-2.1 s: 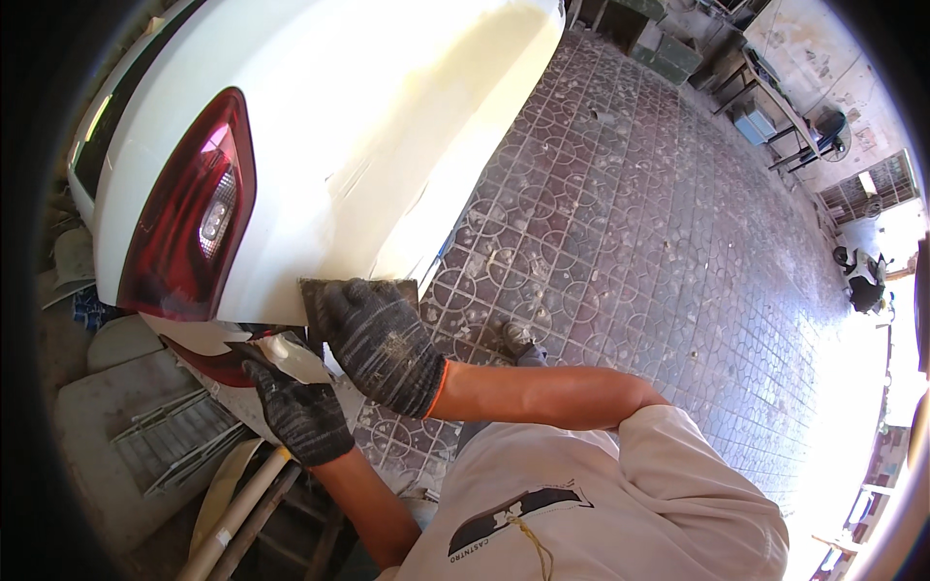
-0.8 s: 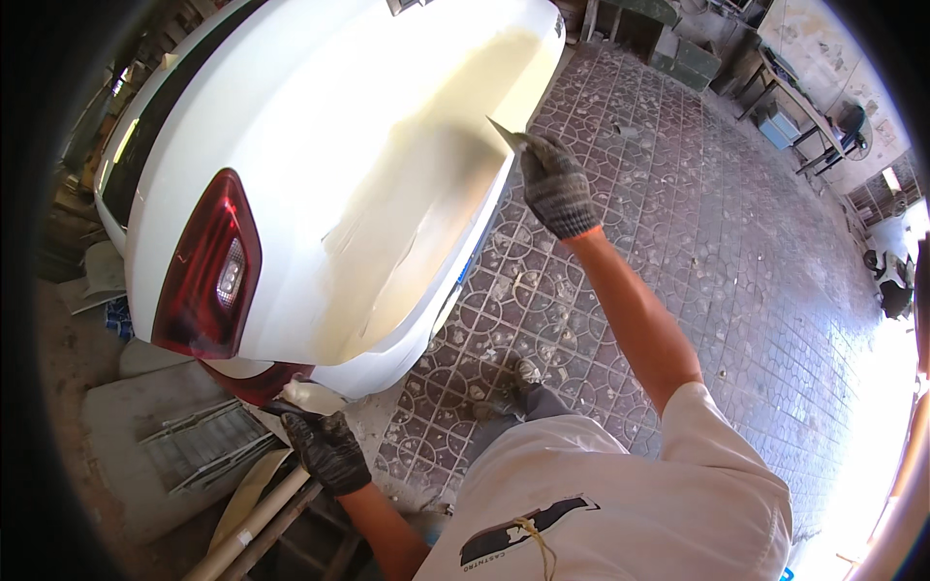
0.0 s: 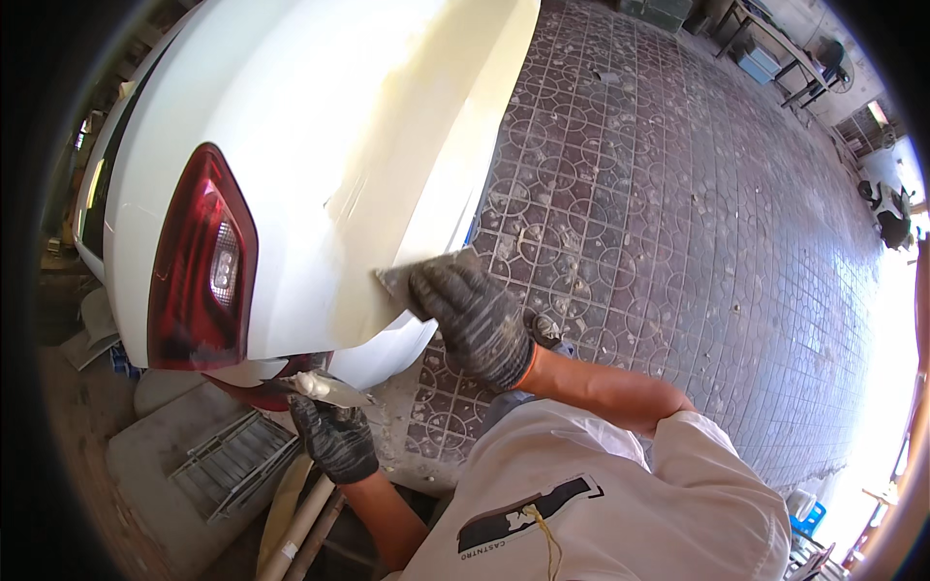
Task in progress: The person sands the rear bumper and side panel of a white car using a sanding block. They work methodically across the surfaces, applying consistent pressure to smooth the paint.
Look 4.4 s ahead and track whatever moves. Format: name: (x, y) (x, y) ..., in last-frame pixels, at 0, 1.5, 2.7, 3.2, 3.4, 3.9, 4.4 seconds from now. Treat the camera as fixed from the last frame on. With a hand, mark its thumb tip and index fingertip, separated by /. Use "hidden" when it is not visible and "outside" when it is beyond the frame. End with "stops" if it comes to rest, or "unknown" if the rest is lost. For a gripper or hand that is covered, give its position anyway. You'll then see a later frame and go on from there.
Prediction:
wide dark metal filler spreader: (421, 283) (399, 189) (374, 143) (434, 91) (441, 41) (435, 95) (505, 175)
putty knife loaded with beige filler: (323, 389) (331, 371) (325, 366) (328, 370) (326, 371) (320, 374) (371, 345)
left hand: (292, 409)/(290, 377) (324, 403)/(303, 383) (314, 403)/(311, 388) (308, 405)/(306, 385) (301, 407)/(308, 385) (294, 411)/(303, 389) (364, 397)/(329, 389)
right hand: (440, 320)/(417, 279) (415, 223)/(390, 219) (408, 157)/(374, 154) (471, 91)/(442, 94) (473, 43)/(445, 36) (461, 96)/(423, 101) (554, 214)/(516, 171)

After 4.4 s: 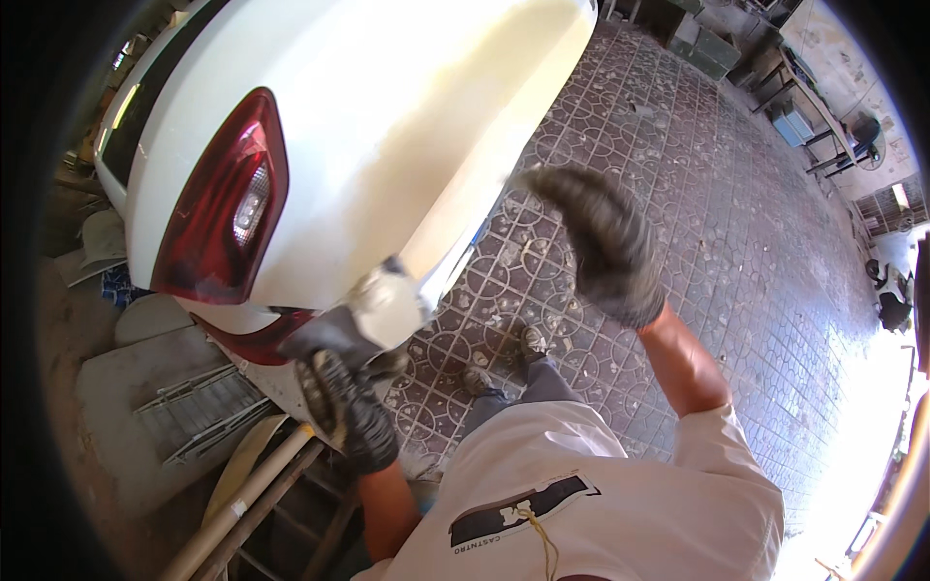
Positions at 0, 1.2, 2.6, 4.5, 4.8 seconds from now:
wide dark metal filler spreader: (529, 182) (462, 84) (445, 60) (497, 117) (508, 142)
putty knife loaded with beige filler: (366, 317) (281, 349) (281, 353) (263, 361) (257, 366)
left hand: (349, 366)/(316, 350) (284, 383)/(268, 343) (285, 390)/(269, 357) (272, 392)/(250, 363) (269, 382)/(242, 365)
right hand: (566, 227)/(541, 180) (474, 102)/(447, 93) (470, 81)/(442, 74) (508, 137)/(483, 126) (513, 173)/(496, 149)

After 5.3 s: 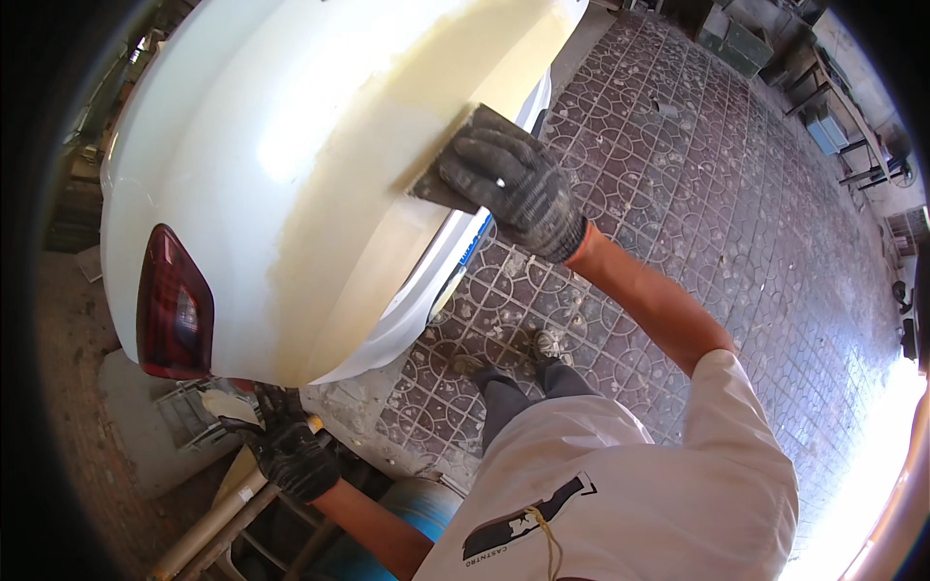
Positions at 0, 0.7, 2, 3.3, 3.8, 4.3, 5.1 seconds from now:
wide dark metal filler spreader: (464, 161) (475, 109) (507, 98) (418, 202) (463, 163) (427, 337) (396, 159)
putty knife loaded with beige filler: (231, 410) (233, 409) (234, 414) (232, 411) (282, 422) (414, 348) (268, 393)
left hand: (241, 431)/(227, 407) (237, 431)/(219, 408) (243, 418)/(246, 385) (237, 433)/(222, 404) (279, 444)/(272, 408) (359, 368)/(350, 351) (265, 411)/(254, 381)
right hand: (472, 195)/(446, 172) (492, 139)/(485, 107) (507, 128)/(493, 98) (435, 243)/(428, 196) (490, 180)/(467, 161) (488, 350)/(446, 332) (424, 173)/(385, 168)

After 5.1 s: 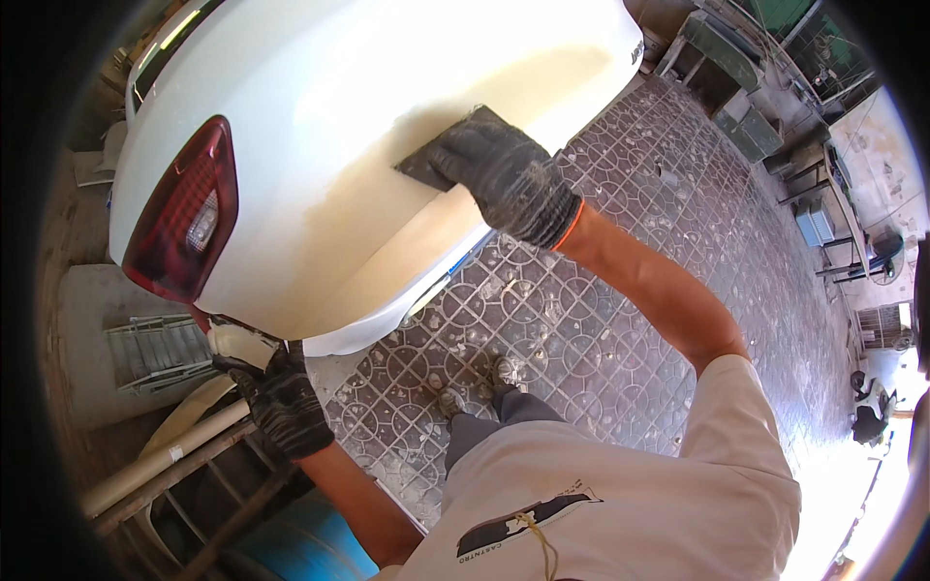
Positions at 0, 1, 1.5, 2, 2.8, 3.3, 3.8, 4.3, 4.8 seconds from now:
wide dark metal filler spreader: (446, 153) (484, 253) (529, 208) (491, 89) (475, 97) (515, 145) (447, 78) (505, 161) (532, 194)
putty knife loaded with beige filler: (241, 347) (425, 350) (433, 263) (279, 381) (298, 376) (283, 385) (287, 375) (279, 381) (279, 381)
left hand: (233, 365)/(230, 330) (367, 362)/(375, 349) (378, 290)/(369, 278) (275, 412)/(266, 389) (286, 396)/(272, 340) (279, 392)/(278, 354) (286, 399)/(278, 349) (277, 386)/(268, 352) (277, 398)/(269, 353)
right hand: (466, 173)/(433, 158) (525, 290)/(500, 238) (559, 256)/(535, 221) (529, 97)/(495, 83) (496, 110)/(466, 97) (532, 168)/(509, 149) (478, 89)/(459, 80) (518, 189)/(491, 169) (545, 212)/(520, 195)

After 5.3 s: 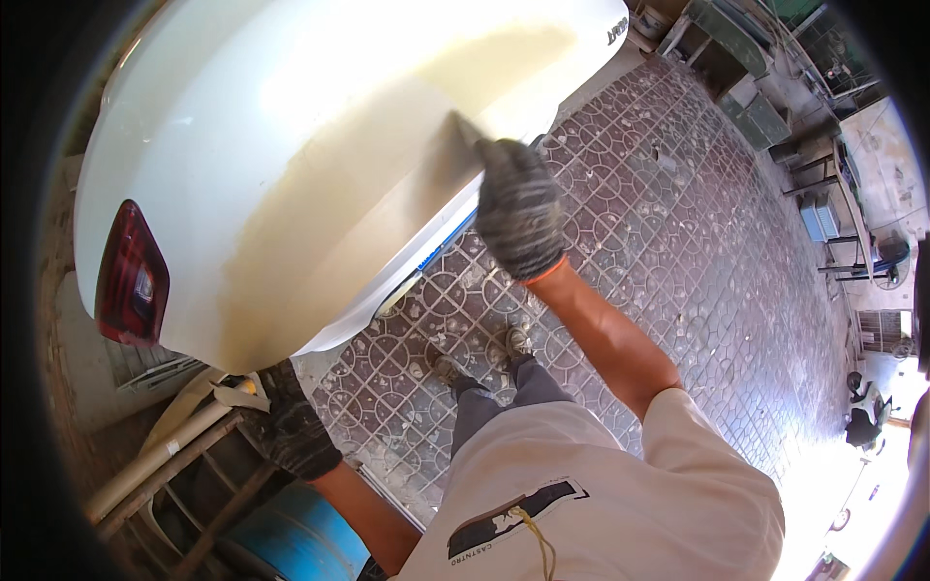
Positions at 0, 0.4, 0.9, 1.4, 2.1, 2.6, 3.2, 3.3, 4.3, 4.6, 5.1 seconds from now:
wide dark metal filler spreader: (469, 137) (363, 297) (427, 47) (498, 112) (469, 118) (411, 53) (476, 142) (473, 72) (480, 66) (436, 74) (506, 134)
left hand: (237, 404)/(241, 361) (240, 406)/(236, 361) (243, 412)/(238, 370) (242, 412)/(232, 380) (239, 413)/(229, 380) (239, 413)/(231, 377) (238, 411)/(233, 375) (242, 407)/(232, 377) (235, 412)/(228, 374) stops
right hand: (484, 173)/(480, 148) (382, 328)/(363, 286) (463, 57)/(433, 43) (503, 130)/(480, 124) (483, 138)/(453, 130) (451, 59)/(424, 47) (478, 152)/(461, 153) (502, 82)/(480, 79) (500, 74)/(478, 56) (463, 87)/(432, 72) (509, 145)/(491, 127)

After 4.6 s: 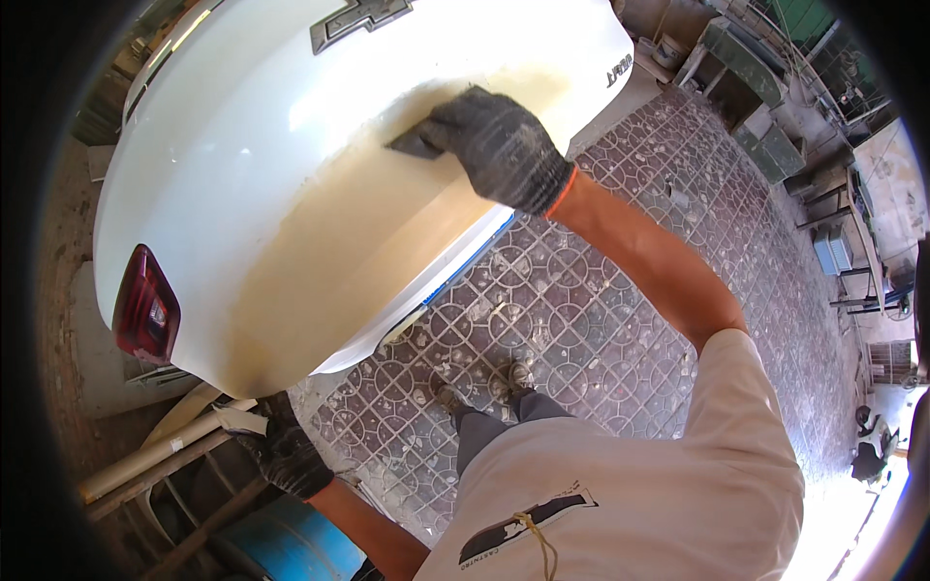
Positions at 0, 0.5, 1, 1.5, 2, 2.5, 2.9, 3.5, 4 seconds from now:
wide dark metal filler spreader: (429, 129) (492, 194) (450, 95) (529, 149) (459, 135) (465, 71) (519, 133) (507, 132) (482, 119)
right hand: (454, 142)/(424, 128) (496, 204)/(477, 187) (490, 101)/(453, 86) (537, 160)/(517, 156) (482, 148)/(455, 135) (500, 77)/(474, 64) (527, 144)/(499, 132) (524, 150)/(490, 136) (502, 144)/(473, 126)

